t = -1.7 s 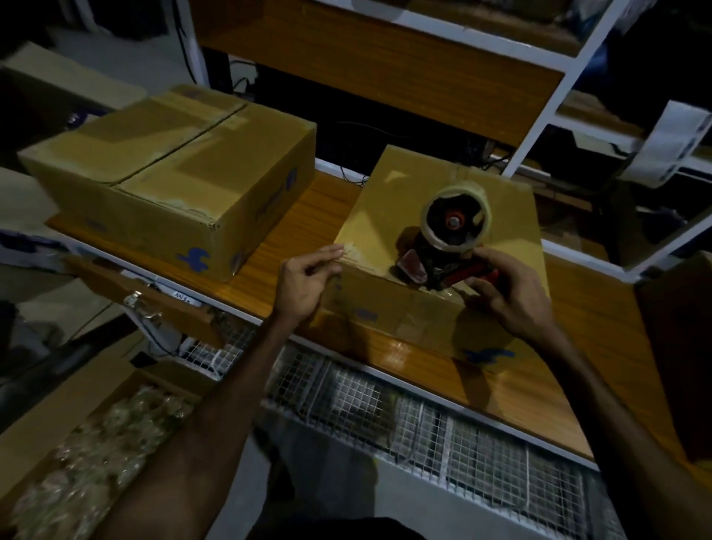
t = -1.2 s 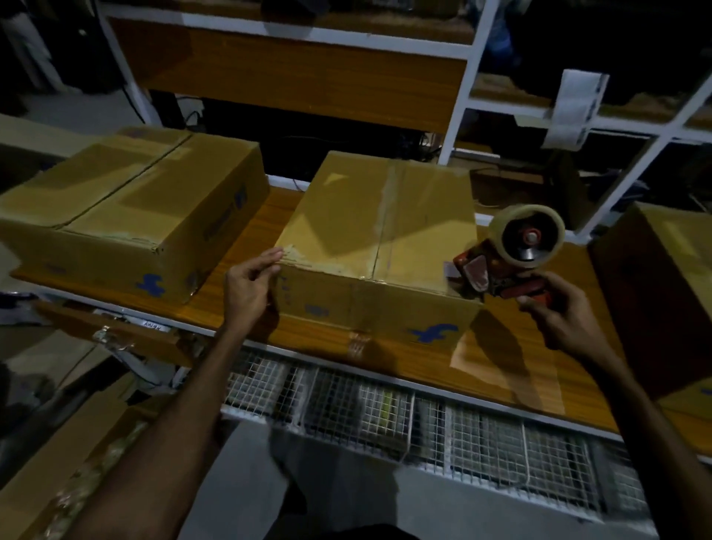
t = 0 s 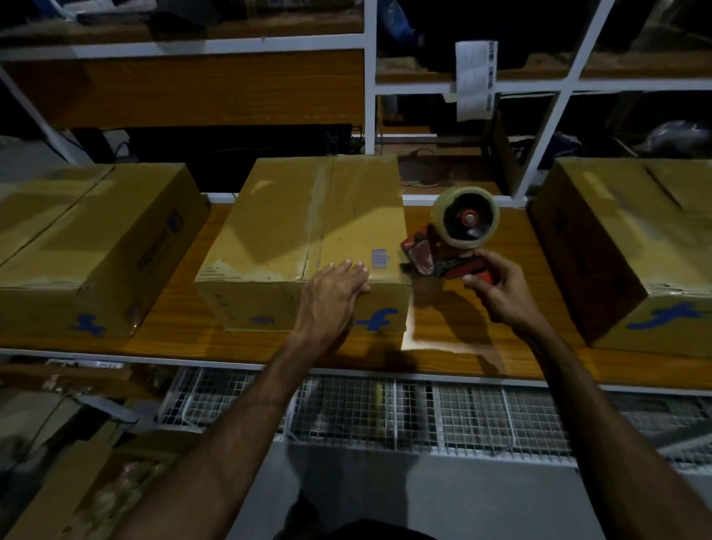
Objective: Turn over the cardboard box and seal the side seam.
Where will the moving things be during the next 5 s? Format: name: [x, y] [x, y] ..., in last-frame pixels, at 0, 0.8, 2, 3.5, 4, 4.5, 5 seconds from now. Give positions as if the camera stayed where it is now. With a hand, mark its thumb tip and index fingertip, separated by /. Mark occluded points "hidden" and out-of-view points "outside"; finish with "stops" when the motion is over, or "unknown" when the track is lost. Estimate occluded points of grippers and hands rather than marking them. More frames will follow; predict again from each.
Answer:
red handheld tape dispenser: [454, 241] [475, 275] [490, 276] [484, 277] stops
left hand: [358, 285]/[363, 271] [347, 287]/[353, 268] [354, 287]/[351, 267] [351, 290]/[360, 268] [346, 292]/[360, 269] [356, 312]/[369, 283] [321, 320]/[319, 306]
right hand: [466, 279]/[463, 255] [513, 303]/[502, 276] [488, 296]/[490, 284] [373, 314]/[371, 306] [390, 279]/[396, 275] [396, 292]/[400, 277] [383, 297]/[384, 276]

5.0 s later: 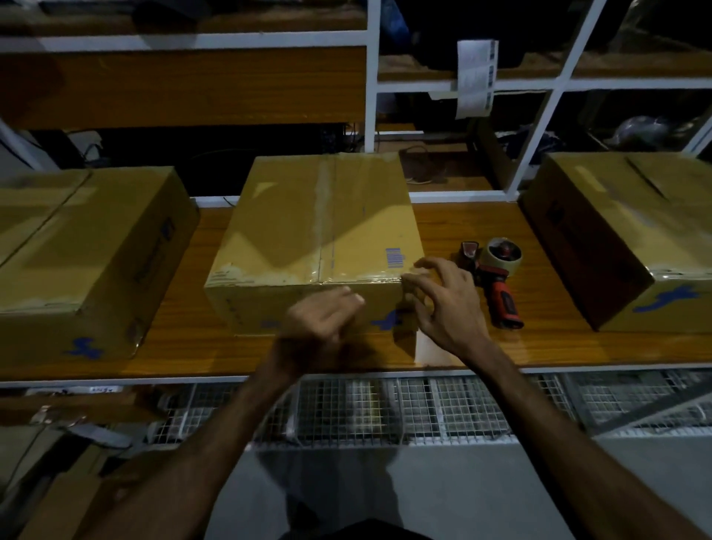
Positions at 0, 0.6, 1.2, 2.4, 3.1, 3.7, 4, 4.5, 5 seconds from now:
brown cardboard box with blue logo: [320, 239] [320, 239] [320, 239] [320, 239] [320, 239] [320, 239] [320, 239] [322, 240] [296, 264]
left hand: [355, 326]/[350, 311] [197, 303]/[208, 275] [209, 297]/[209, 280] [216, 285]/[210, 286] [215, 290]/[211, 291] [212, 296]/[220, 297] [216, 297]/[225, 308] [251, 279]/[236, 261] [270, 349]/[245, 327]
right hand: [411, 298]/[409, 277] [312, 273]/[306, 265] [308, 273]/[306, 269] [229, 289]/[243, 278] [393, 284]/[411, 272] [420, 289]/[421, 283] [419, 304]/[410, 299] [399, 258]/[404, 244] [298, 361]/[302, 364]

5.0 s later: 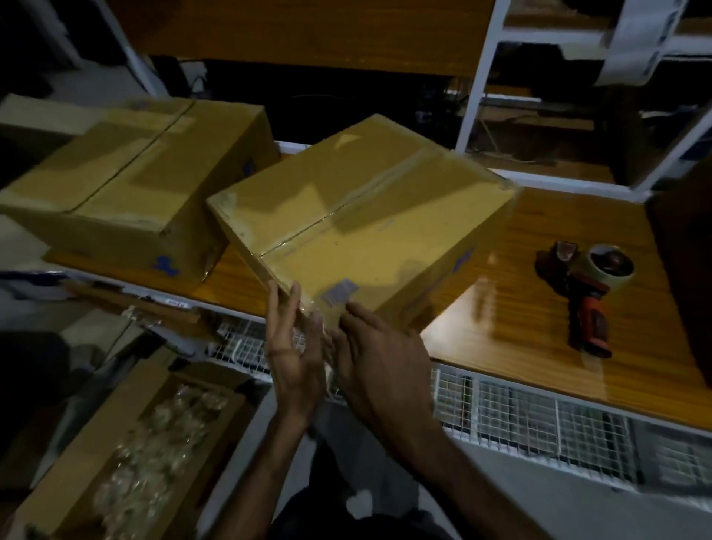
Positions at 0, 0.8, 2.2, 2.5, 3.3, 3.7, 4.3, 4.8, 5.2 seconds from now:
brown cardboard box with blue logo: [362, 228] [371, 232] [399, 229] [393, 225] stops
red handheld tape dispenser: [590, 285] [590, 285] [590, 285] [588, 277] [599, 248] [616, 186] [572, 136] [472, 141] [337, 181]
left hand: [318, 311]/[299, 282] [239, 272]/[221, 251] [315, 233]/[318, 213] [411, 261]/[413, 238] [540, 235]/[542, 232] [550, 186]/[545, 226] [435, 150]/[486, 191] [368, 189]/[368, 199] [266, 222]/[258, 229]
right hand: [342, 331]/[347, 334] [486, 248]/[494, 249] [547, 271]/[536, 283] [576, 303]/[592, 309] [596, 272]/[602, 258] [602, 232]/[616, 206] [543, 184]/[558, 157] [441, 194]/[446, 167] [333, 223]/[329, 202]

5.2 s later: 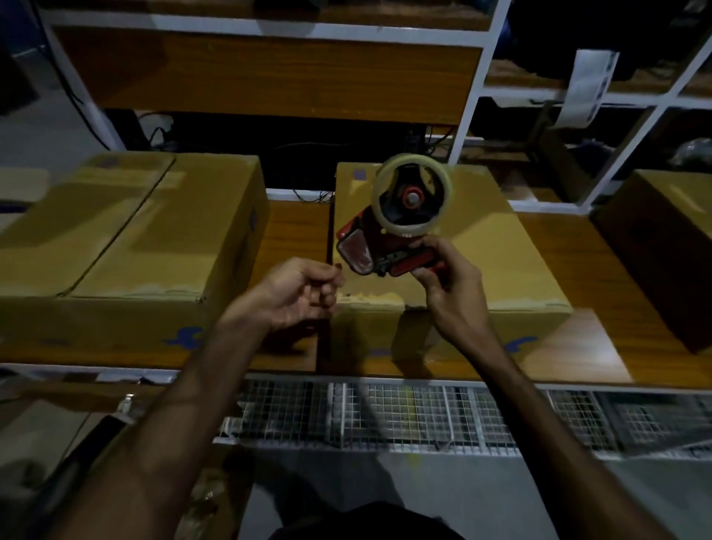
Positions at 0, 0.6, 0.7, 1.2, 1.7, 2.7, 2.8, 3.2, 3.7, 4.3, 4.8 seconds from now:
red handheld tape dispenser: [396, 225] [412, 245] [414, 249] [422, 261] [426, 261] [548, 265] [567, 264] [570, 263] [571, 261] [639, 291] [658, 300]
left hand: [336, 274]/[338, 282] [286, 316]/[280, 326] [292, 320]/[288, 329] [327, 335]/[324, 341] [344, 349]/[327, 323] [345, 316]/[347, 294] [346, 314]/[350, 294] [408, 323]/[406, 303] [501, 314]/[499, 298] [505, 314]/[504, 296] [489, 310]/[489, 291]
right hand: [418, 266]/[412, 246] [432, 282]/[422, 262] [436, 286]/[425, 263] [441, 295]/[435, 277] [442, 297]/[437, 279] [567, 302]/[559, 283] [586, 304]/[579, 286] [584, 305]/[578, 284] [591, 301]/[583, 280] [655, 332]/[650, 313] [680, 332]/[671, 317]

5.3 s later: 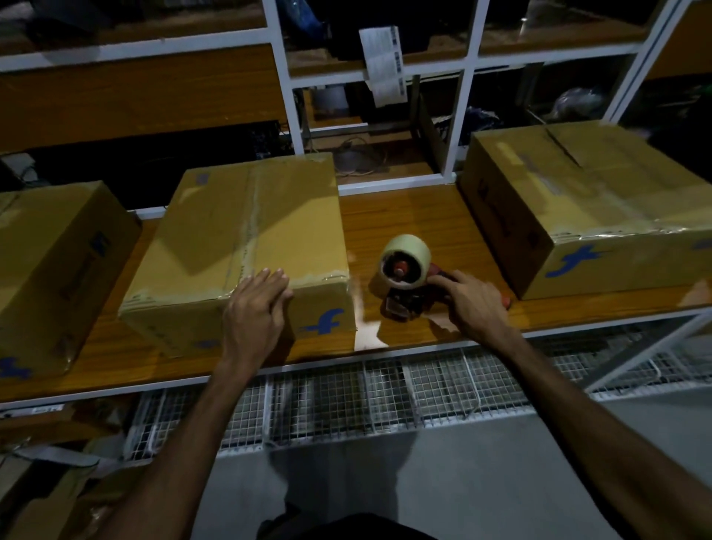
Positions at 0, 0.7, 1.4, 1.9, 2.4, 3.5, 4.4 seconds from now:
red handheld tape dispenser: [412, 283] [413, 265] stops
left hand: [283, 293]/[281, 275] [285, 295]/[281, 274] [280, 297]/[281, 272] [274, 304]/[277, 275] [275, 302]/[276, 276] [334, 292]/[335, 277] [201, 366]/[219, 347]
right hand: [447, 301]/[427, 275] [415, 281]/[417, 267] [358, 304]/[358, 297] [335, 319]/[344, 306] [353, 288]/[345, 303] [347, 311]/[348, 275] [346, 303]/[340, 279]

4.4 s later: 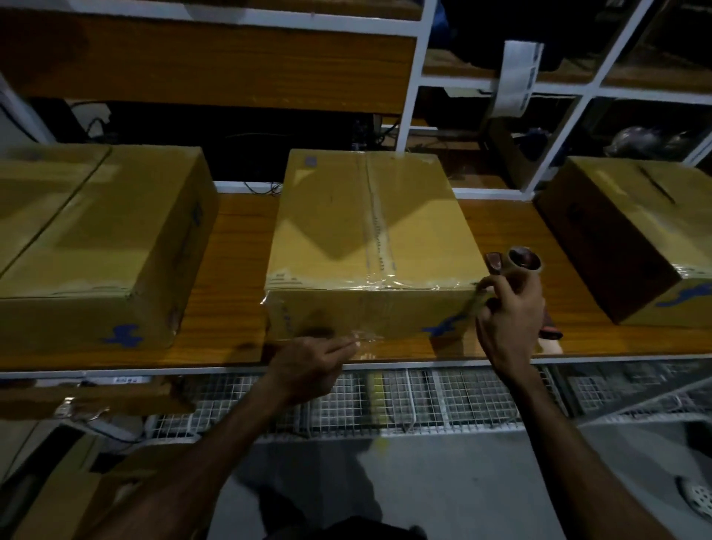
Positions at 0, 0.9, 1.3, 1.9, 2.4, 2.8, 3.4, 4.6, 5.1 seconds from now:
brown cardboard box with blue logo: [375, 243] [375, 243] [375, 243] [375, 243] [375, 243] [375, 243] [375, 243] [393, 303] [454, 375]
left hand: [340, 357]/[357, 339] [268, 299]/[272, 280] [267, 306]/[270, 297] [270, 294]/[269, 286] [271, 290]/[272, 285] [267, 290]/[264, 270] [273, 297]/[275, 304] [276, 354]/[284, 341] [253, 436]/[279, 391]
right hand: [491, 310]/[488, 286] [326, 272]/[319, 273] [323, 283]/[329, 278] [294, 292]/[302, 283] [455, 280]/[468, 278] [471, 282]/[480, 263] [455, 315]/[454, 326] [516, 343]/[508, 335] [659, 494]/[636, 476]

